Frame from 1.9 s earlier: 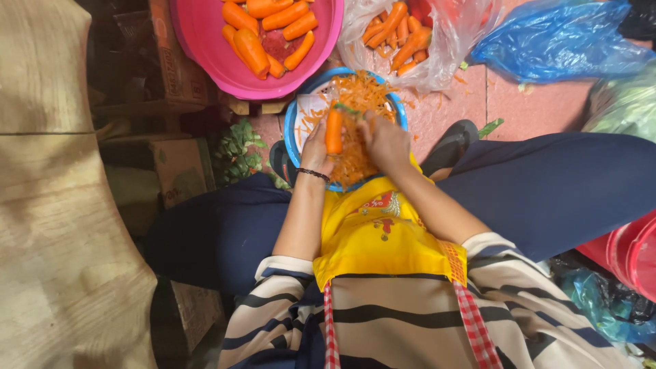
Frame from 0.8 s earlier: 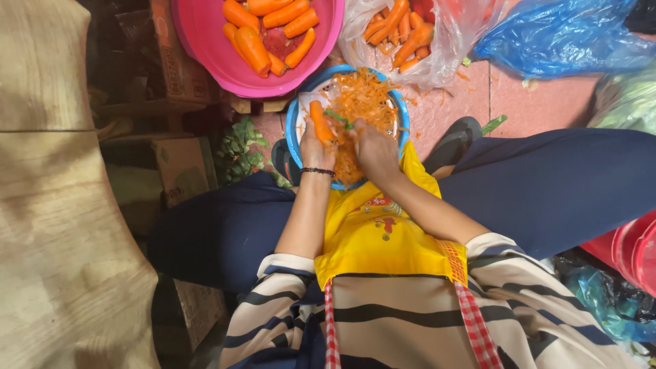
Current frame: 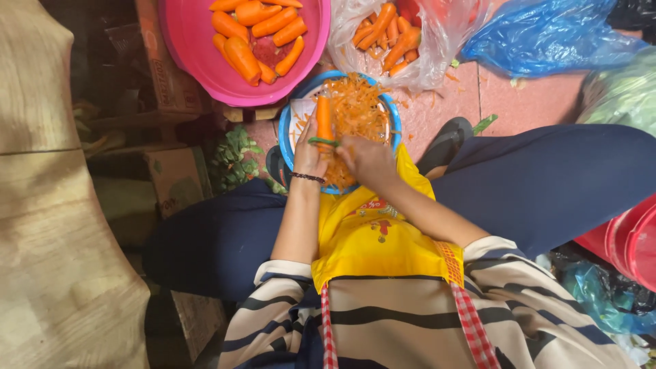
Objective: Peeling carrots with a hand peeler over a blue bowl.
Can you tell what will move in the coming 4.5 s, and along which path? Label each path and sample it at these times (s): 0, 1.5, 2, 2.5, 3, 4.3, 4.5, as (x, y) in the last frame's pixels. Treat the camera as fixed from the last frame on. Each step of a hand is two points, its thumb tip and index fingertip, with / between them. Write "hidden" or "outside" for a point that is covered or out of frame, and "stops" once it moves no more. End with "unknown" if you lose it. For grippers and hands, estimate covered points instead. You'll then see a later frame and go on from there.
green hand peeler: (328, 142) (339, 119) (354, 105) (329, 141) (360, 96) (360, 99) (336, 123)
left hand: (311, 118)/(318, 106) (314, 116)/(329, 117) (325, 119)/(337, 121) (312, 118)/(320, 113) (321, 126)/(329, 121) (324, 131)/(330, 115) (318, 127)/(323, 114)
right hand: (335, 149)/(345, 148) (347, 132)/(357, 137) (363, 120)/(371, 122) (338, 149)/(344, 145) (366, 110)/(373, 115) (365, 111)/(373, 114) (343, 133)/(353, 135)

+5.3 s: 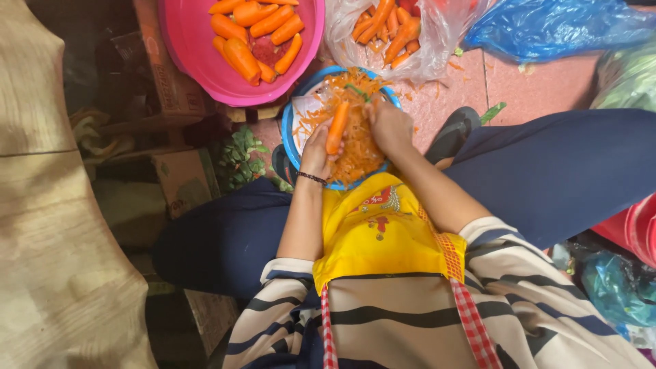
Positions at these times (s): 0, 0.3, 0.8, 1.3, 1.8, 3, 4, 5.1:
long tapered carrot: (337, 127) (340, 128) (330, 122) (335, 127) (331, 124) (324, 124) (339, 112) (336, 110)
green hand peeler: (360, 94) (359, 96) (339, 120) (360, 93) (334, 123) (344, 114) (343, 109) (336, 113)
left hand: (323, 127)/(333, 117) (328, 128)/(335, 118) (318, 125)/(323, 113) (322, 127)/(332, 119) (316, 123)/(323, 115) (325, 122)/(319, 115) (339, 126)/(334, 111) (326, 122)/(323, 112)
right hand: (366, 106)/(376, 113) (364, 107)/(378, 119) (346, 130)/(358, 133) (367, 106)/(375, 110) (341, 132)/(352, 135) (331, 128)/(334, 138) (352, 121)/(358, 118) (345, 127)/(353, 128)

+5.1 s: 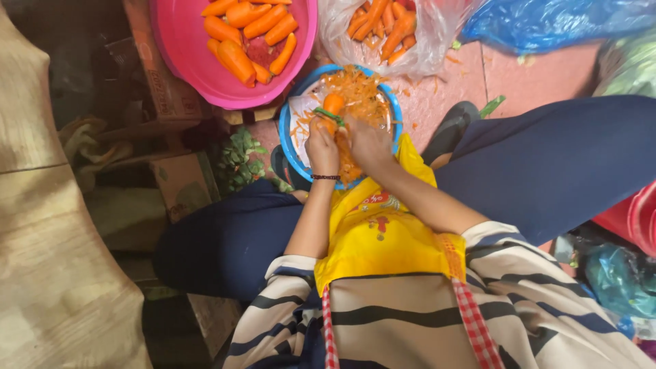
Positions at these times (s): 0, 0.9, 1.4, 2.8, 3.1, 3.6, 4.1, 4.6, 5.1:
long tapered carrot: (331, 113) (329, 123) (327, 120) (344, 132) (330, 124) (334, 118) (333, 127) (336, 130) (342, 127)
green hand peeler: (331, 116) (338, 111) (330, 124) (349, 98) (338, 104) (333, 114) (339, 111) (364, 96) (355, 87)
left hand: (321, 125)/(319, 115) (315, 126)/(327, 126) (311, 127)/(321, 121) (331, 129)/(344, 129) (314, 126)/(328, 124) (324, 124)/(325, 121) (316, 129)/(329, 127) (323, 130)/(334, 136) (332, 123)/(345, 135)
right hand: (341, 129)/(349, 130) (351, 123)/(358, 125) (339, 134)/(345, 133) (339, 115)/(356, 119) (354, 116)/(358, 119) (348, 127)/(349, 119) (353, 124)/(355, 122) (370, 107)/(377, 111) (332, 114)/(343, 102)

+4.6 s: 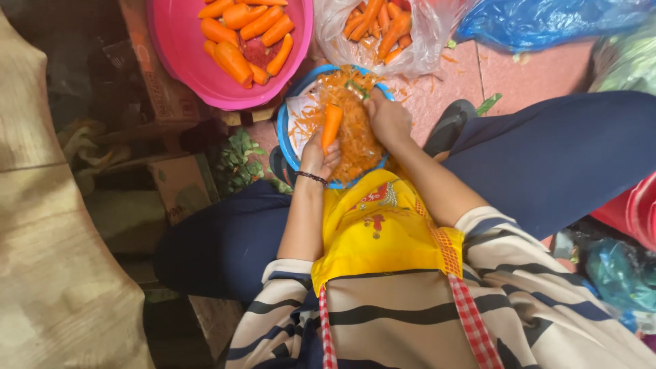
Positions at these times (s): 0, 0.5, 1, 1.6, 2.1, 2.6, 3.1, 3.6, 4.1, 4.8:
long tapered carrot: (331, 126) (338, 123) (258, 9) stops
green hand peeler: (359, 91) (350, 82) outside outside outside (349, 78) (330, 139) (329, 122) (338, 103) (334, 102)
short thick carrot: hidden hidden hidden hidden (386, 19) (340, 108) (323, 127) (327, 133) (329, 128) (331, 129)
left hand: (318, 127)/(330, 132) (327, 119)/(340, 131) (332, 133)/(325, 111) (337, 113)/(334, 118) (338, 110)/(334, 114) (349, 114)/(329, 90) (302, 116)/(318, 113) (311, 113)/(315, 117) (310, 120)/(320, 116) (311, 116)/(321, 115)
right hand: (365, 103)/(372, 106) (328, 111)/(339, 98) outside (385, 12)/(397, 4) (387, 10)/(400, 10) (342, 90)/(354, 107) (344, 147)/(345, 145) (344, 135)/(350, 136) (354, 118)/(357, 118) (348, 115)/(351, 113)

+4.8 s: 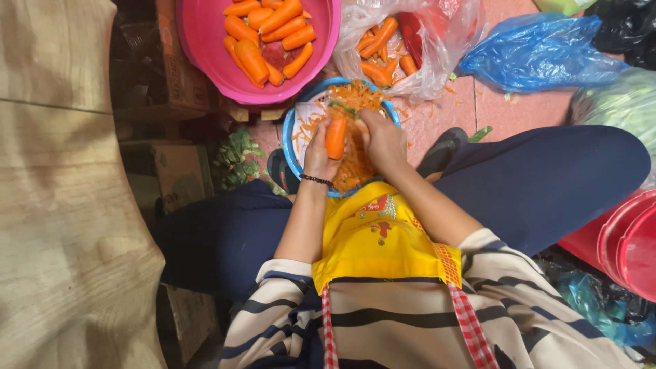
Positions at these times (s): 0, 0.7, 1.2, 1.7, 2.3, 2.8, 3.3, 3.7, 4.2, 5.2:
green hand peeler: (346, 110) (338, 132) (322, 142) (347, 109) (346, 110) (327, 147) (349, 109) (344, 121) stops
short thick carrot: (336, 136) (326, 137) (316, 130) (334, 138) (331, 139) (317, 134) (339, 142) (327, 134) (333, 140) (330, 140)
left hand: (320, 121)/(329, 122) (308, 120)/(320, 122) (297, 117)/(302, 122) (320, 123)/(326, 123) (317, 125)/(322, 124) (302, 126)/(310, 124) (323, 125)/(329, 122) (310, 121)/(322, 120) (318, 122)/(328, 123) (312, 123)/(319, 123)
right hand: (358, 124)/(360, 122) (349, 144)/(354, 144) (332, 152)/(339, 150) (359, 124)/(361, 123) (360, 124)/(359, 121) (338, 157)/(342, 156) (358, 122)/(362, 123) (355, 134)/(362, 138) stops

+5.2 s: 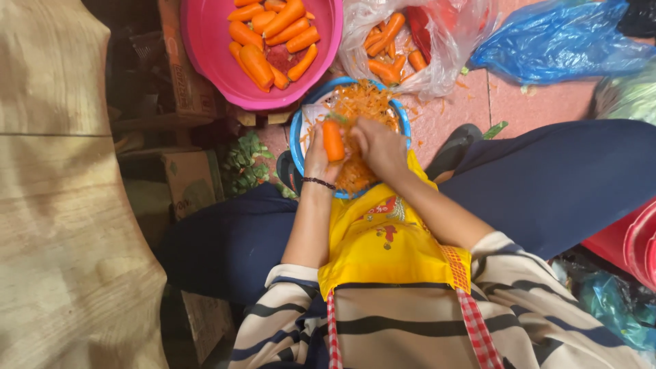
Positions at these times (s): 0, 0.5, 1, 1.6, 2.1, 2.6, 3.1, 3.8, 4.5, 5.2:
green hand peeler: (342, 120) (348, 117) (328, 149) (331, 147) (341, 124) (337, 125) (333, 134) (338, 120) (344, 114) (348, 115)
right hand: (353, 132)/(362, 135) (360, 128)/(369, 134) (338, 159)/(349, 161) (341, 155)/(351, 158) (351, 136)/(361, 140) (347, 138)/(360, 143) (344, 144)/(352, 147) (348, 131)/(360, 137) (354, 125)/(362, 130) (360, 131)/(365, 136)

